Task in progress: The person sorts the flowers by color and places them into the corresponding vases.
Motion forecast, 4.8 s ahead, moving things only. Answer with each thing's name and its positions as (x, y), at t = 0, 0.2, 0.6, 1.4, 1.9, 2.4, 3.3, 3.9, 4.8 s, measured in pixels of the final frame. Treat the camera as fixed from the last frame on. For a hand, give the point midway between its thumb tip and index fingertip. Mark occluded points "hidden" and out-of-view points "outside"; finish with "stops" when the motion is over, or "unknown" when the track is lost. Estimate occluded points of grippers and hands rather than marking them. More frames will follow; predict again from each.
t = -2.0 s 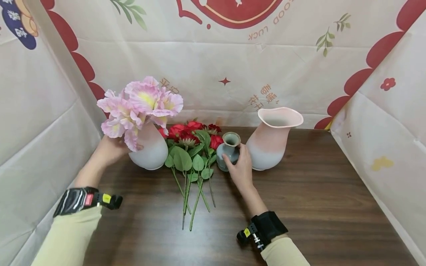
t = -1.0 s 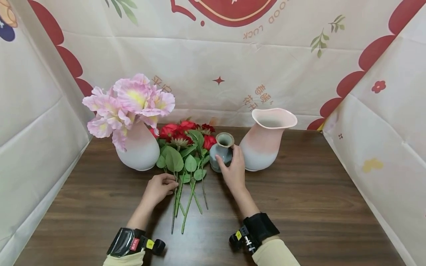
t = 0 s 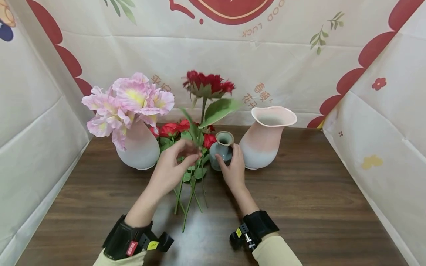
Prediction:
dark red sunflower: (208, 86) (221, 67) (218, 44) (230, 86) (210, 108) stops
dark red sunflower: (208, 129) (208, 129) (208, 129) (208, 129) (208, 129) (207, 129) (205, 128) (190, 100) (167, 100)
left hand: (206, 153) (222, 137) (233, 116) (231, 126) (208, 153) (209, 169) (203, 165) (199, 156) (198, 143)

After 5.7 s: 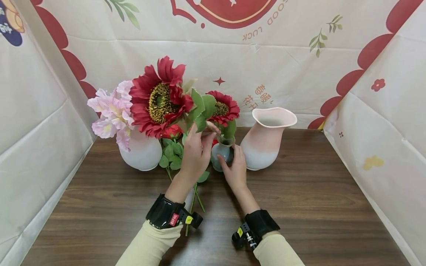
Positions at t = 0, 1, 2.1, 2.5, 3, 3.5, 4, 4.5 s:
dark red sunflower: (161, 100) (186, 111) (181, 108) stops
left hand: (223, 128) (225, 138) (210, 146) (205, 149) (198, 153) (193, 155) (188, 156) (183, 161)
right hand: (230, 149) (231, 149) (229, 146) (228, 145) (229, 145) (241, 141) (275, 136) (273, 134)

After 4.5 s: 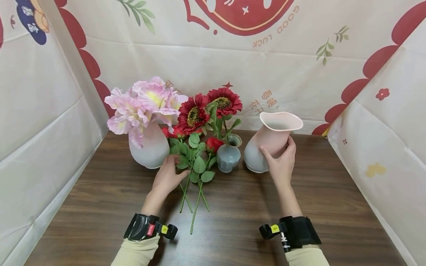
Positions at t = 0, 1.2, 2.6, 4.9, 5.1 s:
red rose: hidden hidden (191, 86) (312, 179) (340, 176)
left hand: (191, 164) (194, 175) (193, 163) (244, 166) (257, 163)

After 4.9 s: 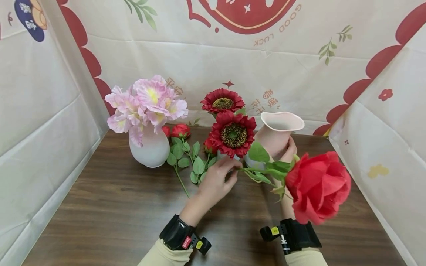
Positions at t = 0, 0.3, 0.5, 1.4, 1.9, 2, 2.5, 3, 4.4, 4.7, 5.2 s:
red rose: (318, 186) (349, 185) (372, 171) (331, 73) (323, 51) (323, 48) (309, 114) stops
left hand: (246, 169) (260, 166) (269, 158) (283, 117) (285, 110) (285, 111) (269, 126) (266, 146) (211, 176) (208, 183) (206, 183)

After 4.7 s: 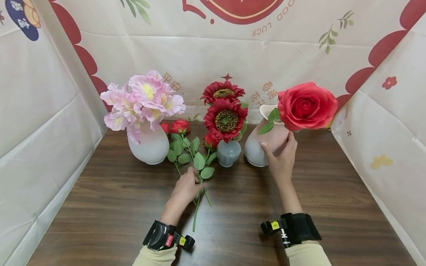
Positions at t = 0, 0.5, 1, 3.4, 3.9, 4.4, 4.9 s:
red rose: (211, 140) (210, 140) (206, 130) (187, 190) (196, 165) (244, 110) (292, 57)
left hand: (209, 179) (206, 179) (206, 172) (198, 167) (245, 157) unknown

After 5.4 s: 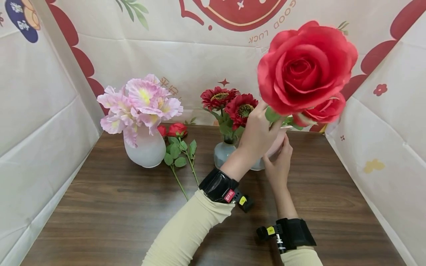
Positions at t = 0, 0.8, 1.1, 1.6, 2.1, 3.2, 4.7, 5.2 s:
red rose: (306, 70) (326, 110) (284, 107) stops
red rose: (176, 130) (176, 130) (176, 130) (176, 130) (176, 130) (184, 103) (278, 134) (353, 59)
left hand: (293, 108) (287, 113) (282, 131) (257, 174) (205, 172) (203, 164) (243, 170) (277, 140)

